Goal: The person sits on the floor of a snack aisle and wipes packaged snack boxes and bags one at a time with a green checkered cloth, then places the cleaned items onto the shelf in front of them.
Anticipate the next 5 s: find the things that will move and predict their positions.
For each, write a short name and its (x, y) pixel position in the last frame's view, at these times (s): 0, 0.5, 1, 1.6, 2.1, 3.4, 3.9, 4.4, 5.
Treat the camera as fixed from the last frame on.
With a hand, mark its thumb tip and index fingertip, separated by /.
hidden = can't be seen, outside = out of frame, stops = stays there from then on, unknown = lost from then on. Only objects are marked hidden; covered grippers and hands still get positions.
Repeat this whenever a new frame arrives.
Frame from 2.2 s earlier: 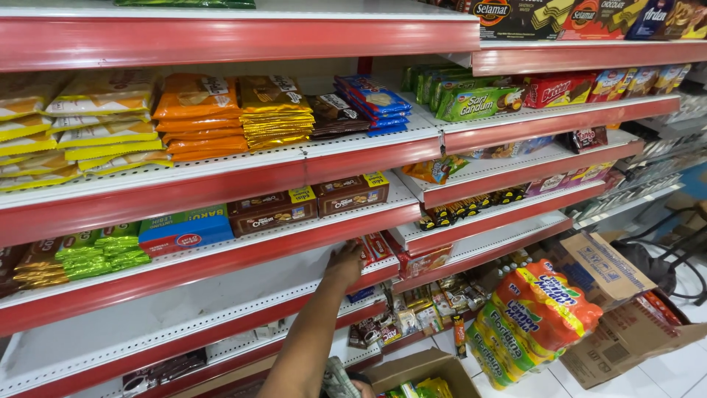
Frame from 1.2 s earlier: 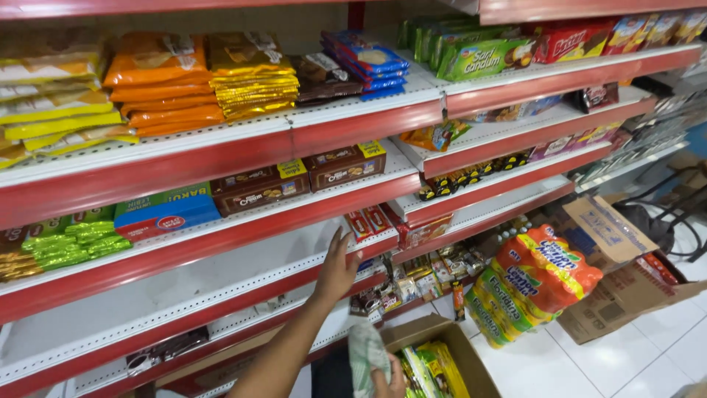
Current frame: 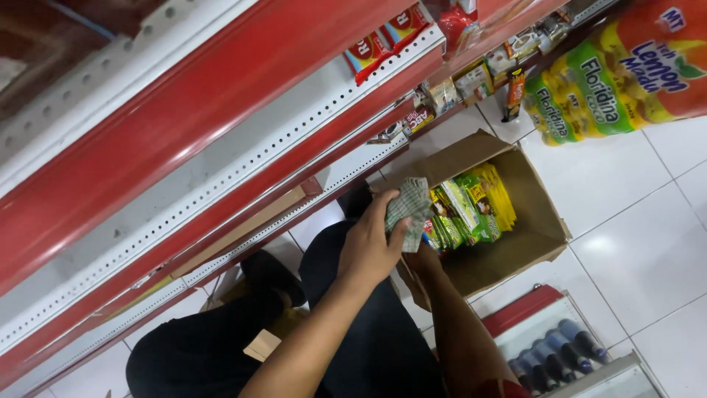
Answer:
green checkered cloth: (410, 210) (408, 204) (402, 205) (397, 210) (355, 215) outside outside outside outside
red and yellow Roma biscuit pack: hidden hidden hidden hidden (418, 259) outside outside outside outside
left hand: (408, 220)/(394, 191) (408, 217)/(392, 188) (402, 217)/(385, 186) (395, 222)/(380, 192) (360, 235)/(363, 221) outside/(247, 365) outside/(246, 358) outside/(215, 376) outside/(162, 372)
right hand: (405, 229)/(400, 223) (409, 212)/(403, 205) (402, 218)/(397, 208) (397, 246)/(401, 245) (432, 259)/(433, 266) outside/(259, 380) outside outside outside

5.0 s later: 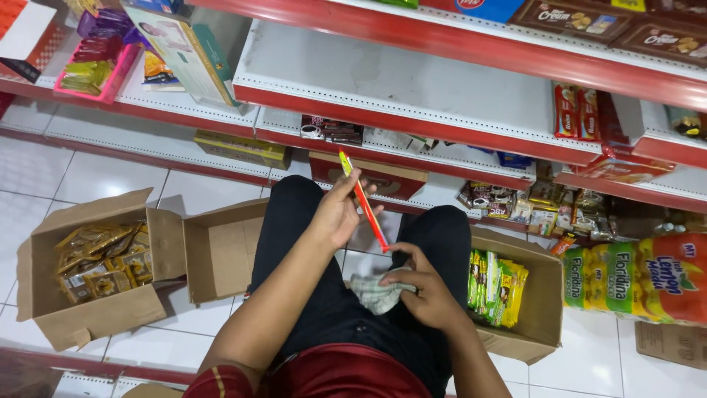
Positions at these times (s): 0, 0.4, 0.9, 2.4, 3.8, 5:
green checkered cloth: (379, 291) (418, 249) (477, 234) (489, 158) (497, 238) (493, 241)
red and yellow Roma biscuit pack: (363, 201) (449, 188) (609, 207) (641, 144) (612, 139) (612, 139)
left hand: (348, 173)/(362, 175) (427, 183)/(420, 163) (482, 225)/(506, 206) (489, 146)/(485, 134) (497, 229)/(499, 225) (482, 232)/(497, 230)
right hand: (408, 293)/(383, 281) (442, 263)/(434, 217) (533, 247)/(536, 223) (594, 157)/(582, 164) (438, 295)/(440, 297) (423, 289)/(423, 294)

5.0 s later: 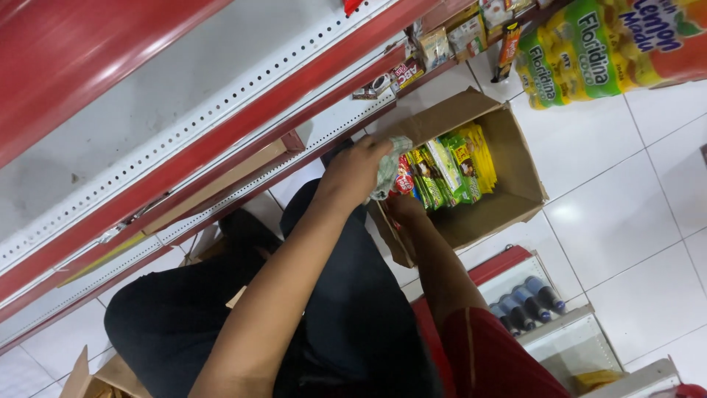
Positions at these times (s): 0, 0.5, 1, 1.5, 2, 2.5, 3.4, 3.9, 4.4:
green checkered cloth: (390, 166) (386, 171) (386, 174) (369, 175) (312, 170) (340, 147) (352, 114) (370, 185) hidden
red and yellow Roma biscuit pack: hidden hidden (412, 233) (426, 228) (342, 188) (327, 180) (339, 166) (315, 174) (250, 266)
left hand: (372, 164)/(388, 148) (373, 174)/(383, 165) (374, 177)/(384, 164) (353, 176)/(361, 163) (359, 194)/(344, 167) (336, 182)/(325, 168) (350, 170)/(340, 162) (326, 176)/(314, 164) (258, 269)/(237, 240)
right hand: (388, 207)/(392, 209) (403, 215)/(406, 219) (404, 220)/(406, 221) (424, 220)/(428, 213) (355, 224)/(376, 192) (365, 141)/(370, 131) (344, 135)/(349, 134) (366, 141)/(379, 142) (362, 253)/(385, 248)

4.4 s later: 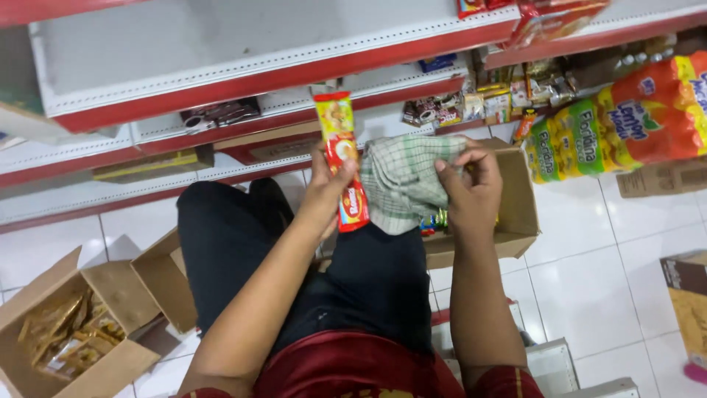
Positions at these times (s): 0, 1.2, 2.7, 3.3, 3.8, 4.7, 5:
green checkered cloth: (407, 179) (250, 309) hidden outside hidden outside outside
red and yellow Roma biscuit pack: (342, 160) (289, 247) (303, 273) (264, 238) (279, 242) (282, 218) (338, 186)
left hand: (353, 160)/(337, 140) (335, 238)/(317, 208) (310, 222)/(333, 200) (278, 198)/(283, 173) (245, 195)/(301, 168) (292, 187)/(293, 169) (378, 221)/(364, 185)
right hand: (437, 166)/(458, 163) (370, 220)/(346, 210) (326, 228)/(313, 198) (375, 224)/(371, 207) (307, 256)/(300, 216) (368, 235)/(357, 223) (396, 224)/(388, 207)

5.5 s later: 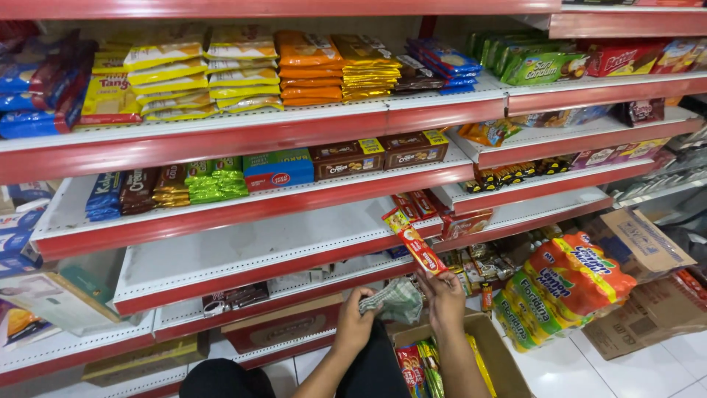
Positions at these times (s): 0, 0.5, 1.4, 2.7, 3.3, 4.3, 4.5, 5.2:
green checkered cloth: (394, 301) (414, 336) (415, 327) (403, 307) (413, 305) (416, 302) (416, 305) (405, 309)
red and yellow Roma biscuit pack: (415, 243) (417, 218) (414, 216) (401, 219) stops
left hand: (379, 306)/(373, 298) (395, 330)/(399, 318) (399, 328)/(402, 312) (392, 311)/(388, 301) (406, 311)/(401, 303) (408, 308)/(405, 301) (408, 311)/(405, 304) (398, 309)/(392, 302)
right hand: (431, 275)/(437, 274) (424, 234)/(423, 234) (418, 219)/(417, 234) (428, 368)/(426, 373) (395, 385)/(401, 385) (395, 372)/(404, 367) (393, 375)/(400, 372) (412, 375)/(415, 380)

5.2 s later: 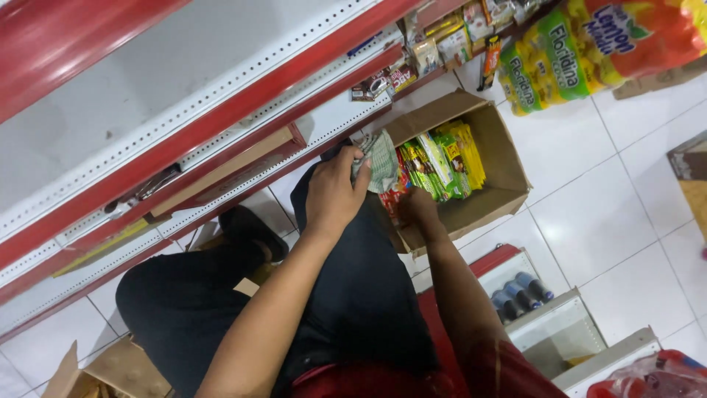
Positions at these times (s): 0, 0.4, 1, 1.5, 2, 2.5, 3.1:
green checkered cloth: (378, 161) (298, 185) (245, 267) (259, 255) (220, 263) (286, 280) (201, 334)
red and yellow Roma biscuit pack: (393, 206) (360, 184) (220, 272) (201, 283) (250, 291) (203, 282) (203, 300)
left hand: (366, 164)/(356, 155) (274, 203)/(267, 203) (214, 270)/(222, 254) (201, 283)/(195, 252) (227, 275)/(236, 244) (175, 276)/(171, 248) (143, 291)/(196, 248)
right hand: (401, 194)/(405, 195) (376, 200)/(370, 188) (239, 267)/(237, 238) (268, 268)/(255, 251) (248, 277)/(212, 258) (291, 292)/(276, 283) (222, 350)/(185, 329)

